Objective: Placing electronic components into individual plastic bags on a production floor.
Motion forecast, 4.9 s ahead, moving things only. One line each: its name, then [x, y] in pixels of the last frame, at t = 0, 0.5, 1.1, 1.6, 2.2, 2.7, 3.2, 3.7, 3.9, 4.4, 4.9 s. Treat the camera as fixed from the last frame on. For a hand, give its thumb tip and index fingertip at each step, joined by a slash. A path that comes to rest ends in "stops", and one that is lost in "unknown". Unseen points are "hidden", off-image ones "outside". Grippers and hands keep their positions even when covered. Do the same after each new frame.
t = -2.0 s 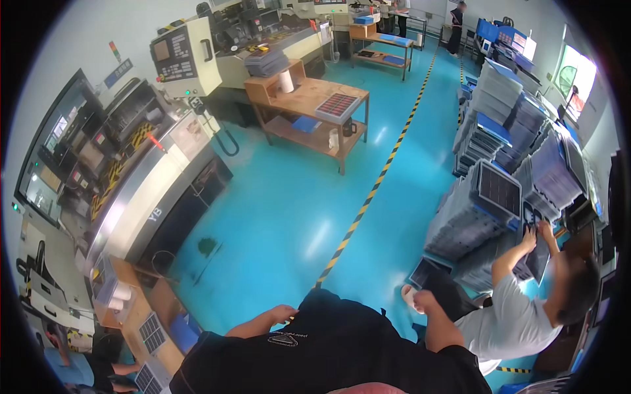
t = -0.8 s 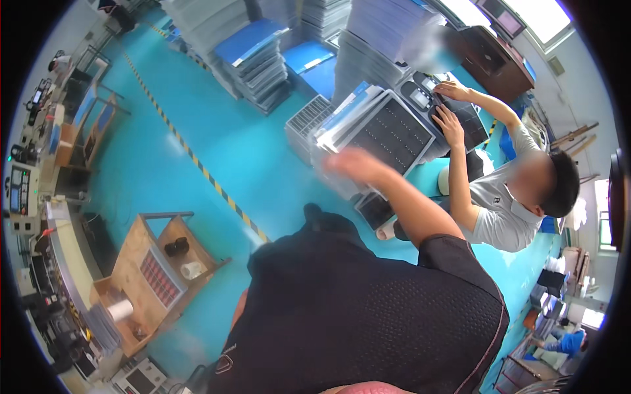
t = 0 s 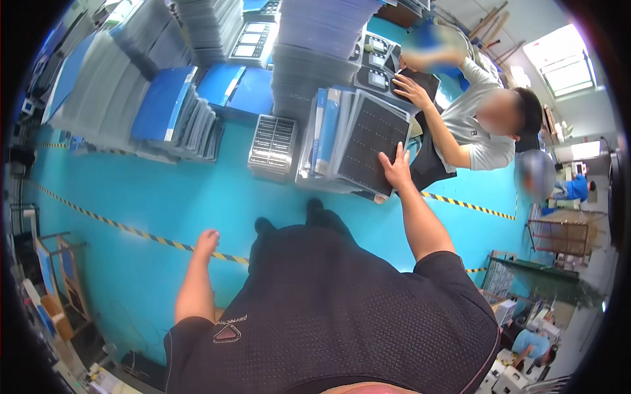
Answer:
black grid panel sheet: [375, 145] [375, 145] [375, 145] [375, 145] [375, 145] [375, 145] [375, 145] [375, 145] [372, 150] [377, 136] [255, 105]
left hand: [219, 234]/[219, 232] [281, 195]/[277, 188] [340, 172]/[345, 144] [337, 172]/[342, 144] [338, 171]/[341, 143] [338, 172]/[340, 144] [335, 172]/[337, 144] [336, 171]/[338, 142] [334, 170]/[338, 142] [349, 88]/[351, 92] [224, 93]/[234, 92]
right hand: [379, 154]/[403, 142] [359, 108]/[365, 93] [359, 104]/[361, 97] [359, 105]/[360, 97] [358, 105]/[359, 97] [360, 105]/[361, 98] [362, 104]/[364, 105] [362, 104]/[365, 103] [363, 103]/[366, 102] [367, 96]/[370, 94] [382, 131]/[381, 131]

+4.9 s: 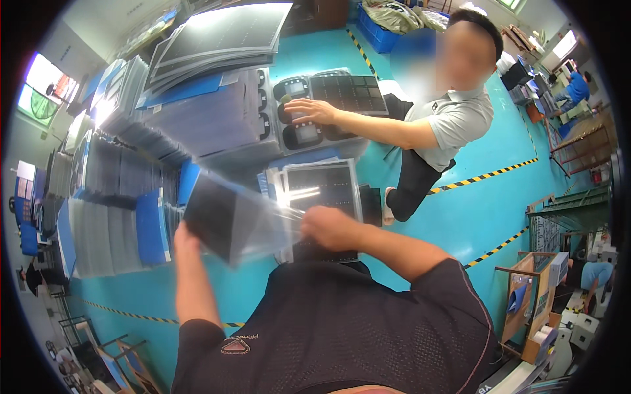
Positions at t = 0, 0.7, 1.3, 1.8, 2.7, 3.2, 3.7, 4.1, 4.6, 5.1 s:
black grid panel sheet: [215, 215] [218, 289] [216, 287] [219, 291] [185, 266] [149, 234] stops
black grid panel sheet: [321, 202] [321, 202] [321, 202] [321, 202] [321, 202] [321, 202] [321, 202] [313, 220] [306, 223] [202, 252]
clear plastic film bunch: [268, 227] [310, 214] [317, 215] [316, 217] [327, 221] [329, 224] [316, 218] [312, 220] [300, 229] [312, 235]
left hand: [186, 216]/[194, 210] [177, 268]/[183, 267] [177, 267]/[183, 266] [177, 273]/[184, 272] [148, 244]/[153, 247] [219, 265]/[214, 259] [233, 247]/[231, 242] [265, 177]/[273, 176] [258, 171]/[264, 170] [168, 257]/[172, 254]
right hand: [306, 225]/[307, 223] [291, 180]/[292, 168] [289, 178]/[292, 175] [292, 177]/[295, 177] [297, 175]/[303, 171] [303, 175]/[308, 172] [296, 175]/[299, 174] [278, 179]/[283, 179] [270, 197]/[278, 196] [329, 190]/[352, 191]

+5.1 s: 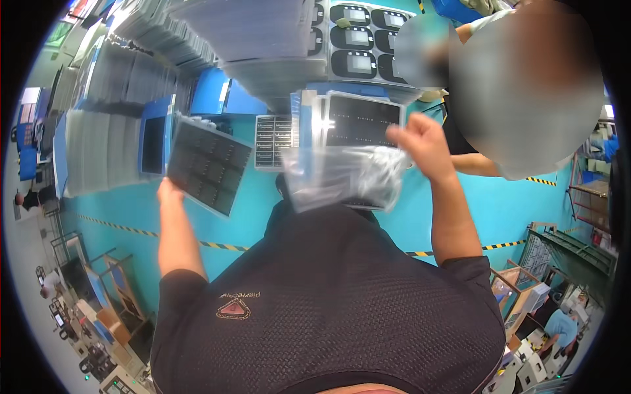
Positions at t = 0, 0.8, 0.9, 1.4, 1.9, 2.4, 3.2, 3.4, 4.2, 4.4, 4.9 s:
black grid panel sheet: [208, 166] [188, 181] [160, 155] [150, 140] [150, 140] [150, 140] [150, 140] [150, 140] hidden hidden hidden
black grid panel sheet: [361, 143] [361, 143] [361, 143] [361, 143] [361, 143] [362, 157] [207, 194] [206, 214] [152, 145] stops
clear plastic film bunch: [350, 177] [351, 157] [350, 157] [349, 158] [349, 152] [349, 154] [339, 148] [340, 155] [352, 155] [343, 153] [343, 152]
left hand: [170, 170]/[175, 166] [149, 155]/[150, 155] [125, 138]/[115, 141] [265, 212]/[266, 204] [270, 158]/[272, 147] [319, 103]/[320, 99] [162, 180]/[171, 180] [173, 180]/[178, 183] [224, 178]/[219, 167] [246, 185]/[243, 173] [287, 147]/[286, 134]
right hand: [385, 132]/[410, 141] [337, 106]/[339, 94] [339, 105]/[341, 93] [341, 103]/[343, 98] [333, 100]/[337, 98] [335, 95]/[341, 95] [345, 97]/[356, 86] [329, 102]/[332, 87] [343, 100]/[347, 95] [335, 100]/[340, 97] [335, 95]/[341, 92]

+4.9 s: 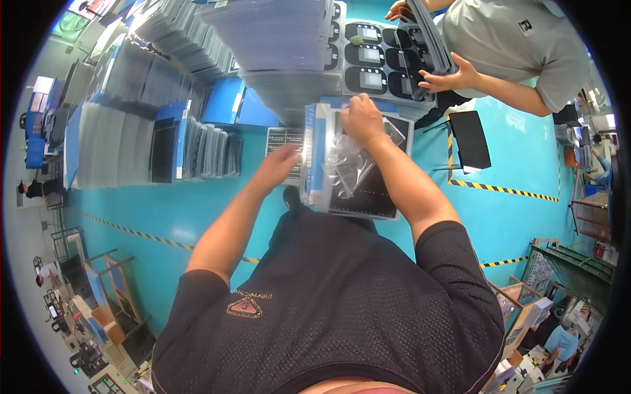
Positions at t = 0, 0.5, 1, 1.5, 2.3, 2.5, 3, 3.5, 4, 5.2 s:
black grid panel sheet: [369, 170] [360, 173] [221, 184] [216, 207] [161, 148] [161, 148] [161, 148] [161, 148] [161, 148] hidden
black grid panel sheet: hidden hidden [366, 163] [366, 163] [366, 163] [366, 163] [370, 168] [264, 128] [214, 206] [160, 147]
clear plastic film bunch: [353, 163] [350, 169] [381, 173] [363, 170] [366, 174] [360, 170] [360, 172] [363, 163] [357, 157] [361, 156]
left hand: [299, 157]/[298, 145] [330, 100]/[341, 107] [173, 169]/[180, 166] [185, 178]/[185, 179] [247, 191]/[243, 180] [261, 185]/[260, 172] [334, 122]/[332, 116] [219, 129]/[228, 125] [185, 175]/[189, 181] [253, 184]/[251, 174]
right hand: [346, 109]/[352, 106] [341, 113]/[349, 118] [406, 125]/[417, 128] [347, 115]/[348, 105] [356, 110]/[358, 109] [346, 108]/[351, 106] [352, 111]/[358, 110] [387, 152]/[410, 158] [340, 115]/[344, 100] [354, 109]/[355, 105]

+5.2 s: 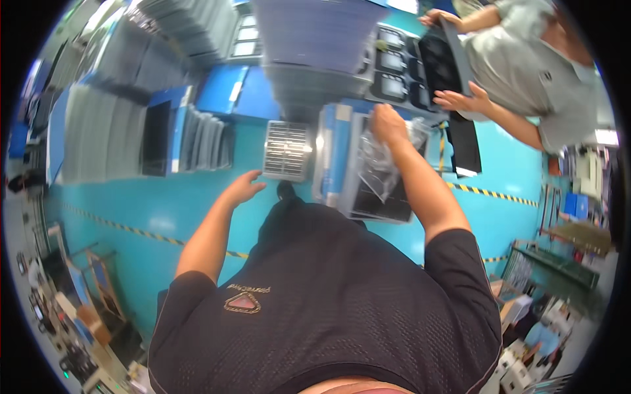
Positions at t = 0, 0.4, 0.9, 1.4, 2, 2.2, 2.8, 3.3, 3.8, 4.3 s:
black grid panel sheet: [388, 175] [394, 179] [247, 170] [213, 199] [158, 148] [158, 148] [158, 148] [158, 148] [158, 148] hidden
black grid panel sheet: hidden hidden [392, 174] [392, 174] [392, 174] [392, 174] [388, 176] [276, 128] [225, 199] [164, 145]
clear plastic film bunch: [381, 163] [394, 174] [427, 199] [387, 167] [386, 166] [391, 169] [384, 166] [384, 171] [386, 152] [388, 172]
left hand: [266, 182]/[263, 171] [385, 117]/[390, 122] [194, 147]/[203, 146] [188, 161]/[191, 168] [203, 169]/[197, 162] [262, 203]/[258, 192] [365, 137]/[361, 127] [267, 110]/[273, 108] [188, 174]/[193, 175] [128, 135]/[115, 135]
right hand: [378, 115]/[380, 112] [389, 123]/[395, 121] [451, 165]/[462, 164] [376, 123]/[378, 109] [377, 119]/[379, 115] [388, 121]/[388, 117] [380, 121]/[383, 119] [425, 175]/[441, 179] [372, 119]/[374, 106] [379, 121]/[381, 115]

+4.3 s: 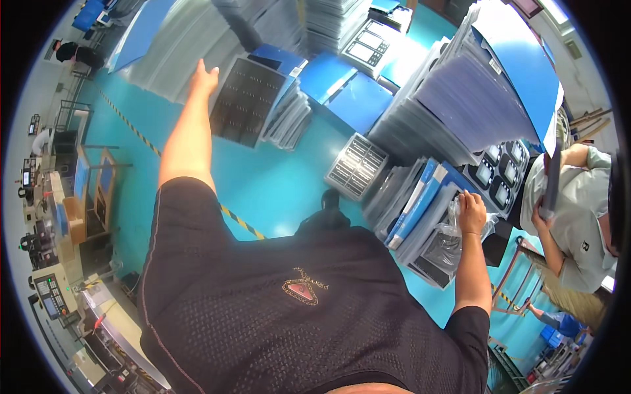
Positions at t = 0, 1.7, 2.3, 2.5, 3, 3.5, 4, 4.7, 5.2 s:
black grid panel sheet: [245, 101] [245, 86] [245, 86] [245, 86] [245, 86] hidden hidden hidden hidden
black grid panel sheet: [449, 244] [452, 244] [347, 150] [296, 172] [245, 143] [244, 92] stops
clear plastic film bunch: [449, 236] [468, 238] [471, 277] [456, 256] [443, 245] [446, 239] [437, 236] [433, 232] [443, 235]
left hand: [216, 74]/[200, 65] [474, 180]/[477, 189] [325, 115]/[336, 119] [271, 129]/[277, 132] [226, 85]/[219, 91] [333, 173]/[325, 150] [421, 203]/[418, 180] [435, 196]/[436, 182] [447, 183]/[449, 172]
right hand: [462, 192]/[465, 187] [479, 203]/[485, 203] [493, 284]/[499, 288] [481, 224]/[486, 218] [456, 194]/[465, 183] [457, 195]/[462, 189] [460, 189]/[461, 184] [458, 185]/[459, 181] [462, 195]/[466, 193]

